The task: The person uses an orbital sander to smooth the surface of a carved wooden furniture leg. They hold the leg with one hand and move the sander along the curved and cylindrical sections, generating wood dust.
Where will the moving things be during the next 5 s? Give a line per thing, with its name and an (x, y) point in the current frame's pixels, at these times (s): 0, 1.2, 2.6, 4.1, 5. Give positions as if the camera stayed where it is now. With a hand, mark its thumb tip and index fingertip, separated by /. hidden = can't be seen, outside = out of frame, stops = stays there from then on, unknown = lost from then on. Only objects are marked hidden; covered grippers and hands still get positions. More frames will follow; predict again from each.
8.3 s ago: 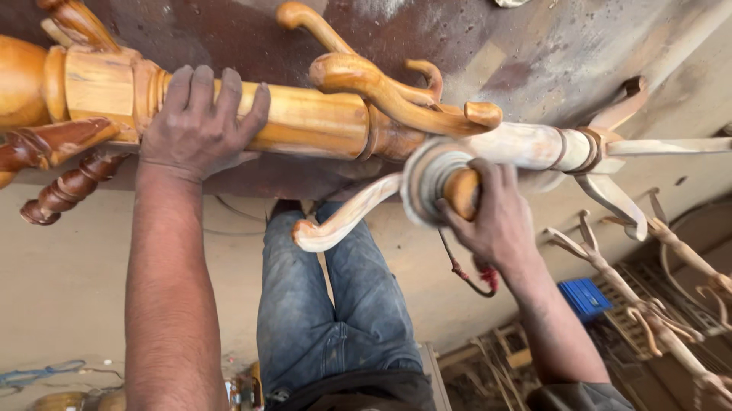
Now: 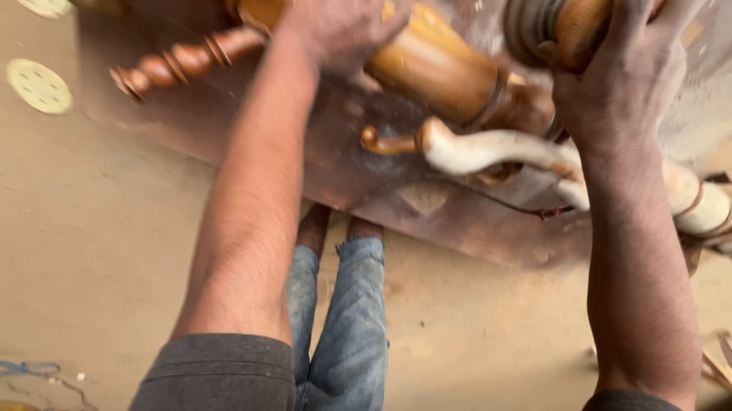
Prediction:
orbital sander with orange grip: (566, 29) (571, 40) (547, 116) outside (520, 20)
carved wooden coat stand: hidden (469, 97) (477, 115) (469, 130) (464, 131)
right hand: (569, 37)/outside (533, 57)/(552, 4) (511, 130)/(539, 86) outside (513, 37)/outside

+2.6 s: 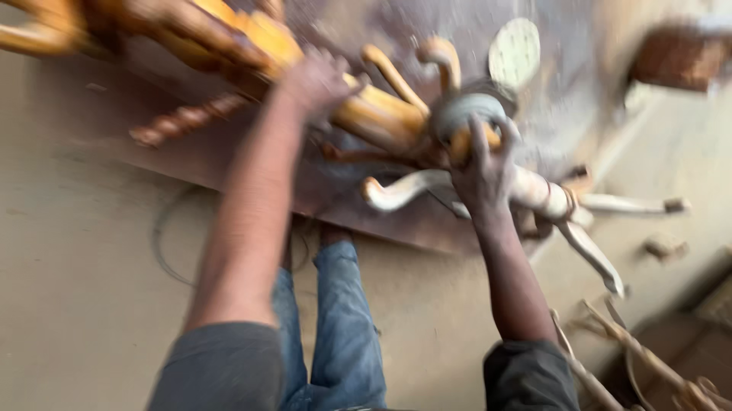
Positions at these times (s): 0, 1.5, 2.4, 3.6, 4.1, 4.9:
orbital sander with orange grip: (472, 128) (492, 20) (454, 64) (479, 58) (485, 51) (554, 78)
left hand: (331, 106)/(368, 76) (331, 127)/(373, 84) (330, 117)/(367, 86) (342, 114)/(366, 97) stops
right hand: (449, 140)/(466, 107) (479, 21)/outside (449, 74)/(457, 27) (467, 66)/(497, 9) (468, 71)/(496, 14) (551, 90)/(561, 63)

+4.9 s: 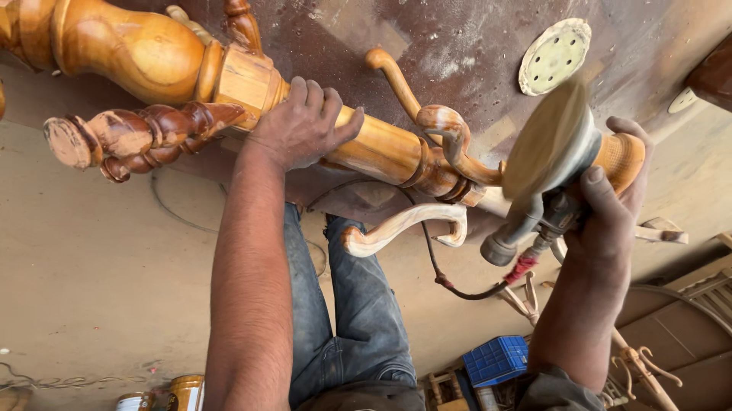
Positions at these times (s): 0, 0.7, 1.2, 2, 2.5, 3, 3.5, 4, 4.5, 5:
orbital sander with orange grip: (574, 154) (573, 159) (518, 92) (518, 111) (543, 84) (507, 108) (453, 123) (505, 81) (457, 145) (514, 100)
carved wooden coat stand: (416, 162) (401, 150) (423, 167) (435, 168) (438, 169) (435, 173) stops
left hand: (331, 126)/(361, 106) (461, 183)/(451, 147) (497, 141)/(485, 143) (505, 132)/(495, 138) (501, 127)/(500, 136) (498, 130)/(496, 141) (504, 135)/(499, 139) (502, 123)/(494, 136) (497, 143)/(475, 131) (504, 132)/(494, 137)
right hand: (564, 177)/(590, 131) (617, 170)/(607, 118) (535, 117)/(550, 57) (515, 135)/(576, 67) (534, 94)/(570, 41) (486, 123)/(525, 45) (448, 150)/(478, 83) (506, 70)/(511, 31) (449, 156)/(498, 123) (491, 104)/(547, 47)

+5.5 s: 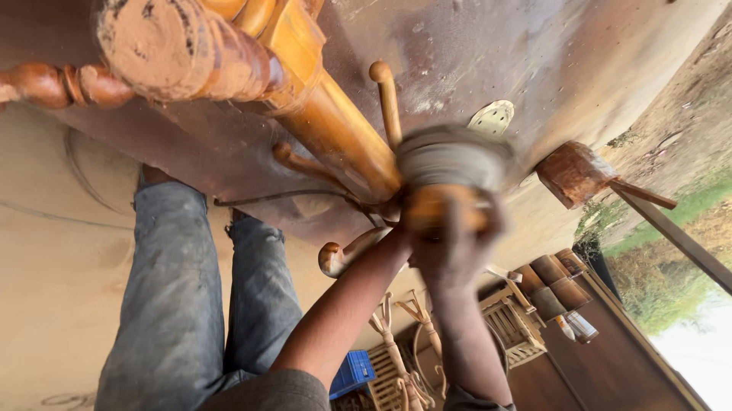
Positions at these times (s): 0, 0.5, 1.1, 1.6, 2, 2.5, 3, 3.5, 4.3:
orbital sander with orange grip: (450, 183) (528, 154) (474, 120) (490, 127) (466, 172) (517, 141) (530, 277) (398, 308) (366, 297)
carved wooden coat stand: (383, 188) (387, 190) (382, 192) (393, 197) (392, 202) (386, 194) (378, 186) (402, 191) (393, 192)
left hand: (456, 185)/(451, 181) (457, 181)/(446, 173) (459, 183)/(445, 188) (464, 190)/(454, 188) (465, 185)/(454, 188) (459, 185)/(448, 185) (440, 177)/(434, 187) (446, 178)/(435, 168) (424, 184)/(405, 179)
right hand: (436, 201)/(472, 188) (565, 152)/(550, 97) (488, 109)/(443, 88) (489, 137)/(458, 90) (469, 195)/(466, 138) (527, 151)/(534, 106) (523, 274)/(549, 270) (398, 312)/(420, 306) (371, 301)/(389, 294)

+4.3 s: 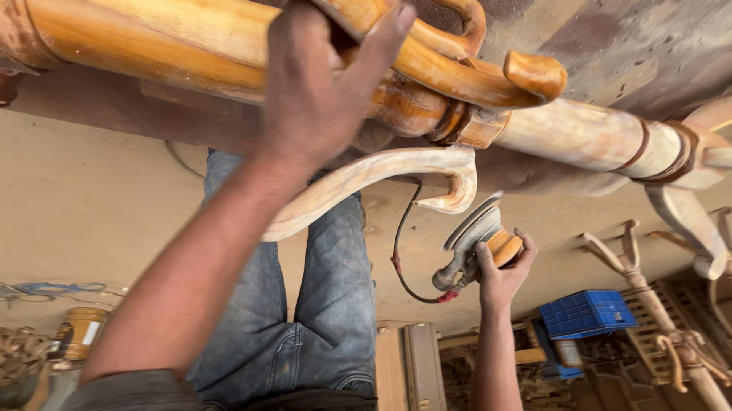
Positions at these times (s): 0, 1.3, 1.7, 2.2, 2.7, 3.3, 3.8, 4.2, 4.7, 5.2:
orbital sander with orange grip: (485, 237) (585, 123) (564, 66) (561, 93) (584, 104) (545, 108) (587, 82) (625, 31) (629, 86) (635, 18)
carved wooden coat stand: (343, 80) (355, 79) (355, 76) (355, 77) (359, 78) (355, 81) (363, 79) (366, 79) (374, 78) (373, 72)
left hand: (396, 36)/(371, 45) (308, 80)/(275, 2) (312, 74)/outside (310, 81)/(274, 16) (315, 85)/(276, 13) (314, 83)/(276, 22) (320, 92)/(282, 21) (329, 97)/(287, 15) (342, 99)/(294, 5) (340, 68)/outside
right hand: (490, 244)/(527, 230) (637, 147)/(619, 96) (599, 95)/(565, 65) (598, 123)/(584, 81) (614, 137)/(626, 86) (556, 128)/(638, 90) (651, 47)/(608, 11) (654, 48)/outside (647, 100)/(686, 23) (645, 36)/outside

